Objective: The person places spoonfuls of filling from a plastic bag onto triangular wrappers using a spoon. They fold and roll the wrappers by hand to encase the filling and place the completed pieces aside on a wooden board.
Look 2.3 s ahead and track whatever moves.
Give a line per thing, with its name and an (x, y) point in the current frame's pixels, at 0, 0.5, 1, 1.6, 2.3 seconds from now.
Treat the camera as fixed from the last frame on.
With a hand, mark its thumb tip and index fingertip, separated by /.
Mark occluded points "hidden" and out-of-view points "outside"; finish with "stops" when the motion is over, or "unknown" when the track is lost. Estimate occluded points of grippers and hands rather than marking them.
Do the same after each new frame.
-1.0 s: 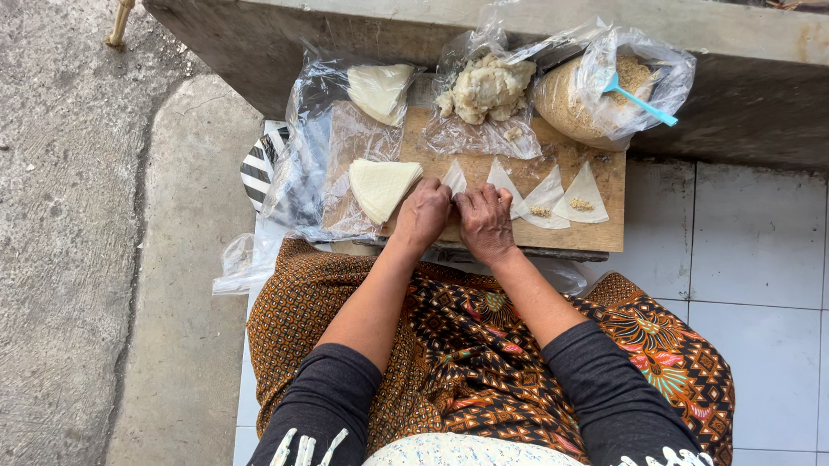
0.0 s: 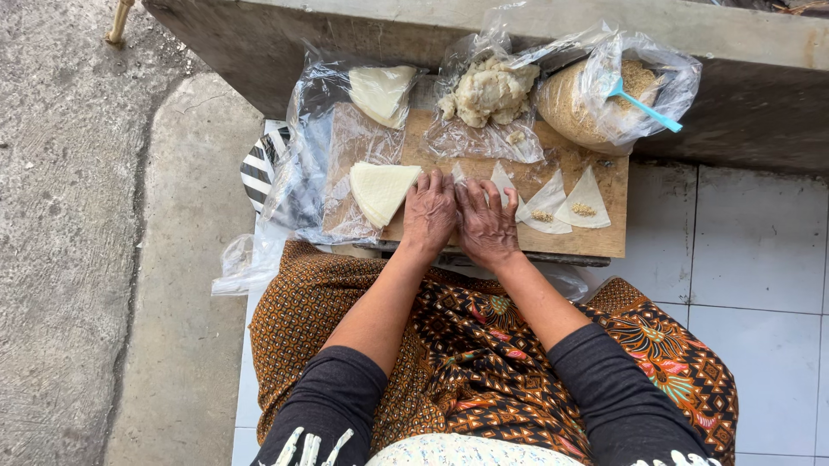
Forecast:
triangular wrapper with filling: (457, 180) (454, 168) (460, 209) (469, 274) hidden
left hand: (448, 202)/(444, 174) (439, 179)/(440, 158) (458, 202)/(461, 200) (464, 260)/(461, 273) (476, 227)/(461, 219)
right hand: (459, 214)/(463, 186) (460, 187)/(468, 166) (463, 213)/(461, 210) (474, 284)/(476, 276) (523, 214)/(524, 207)

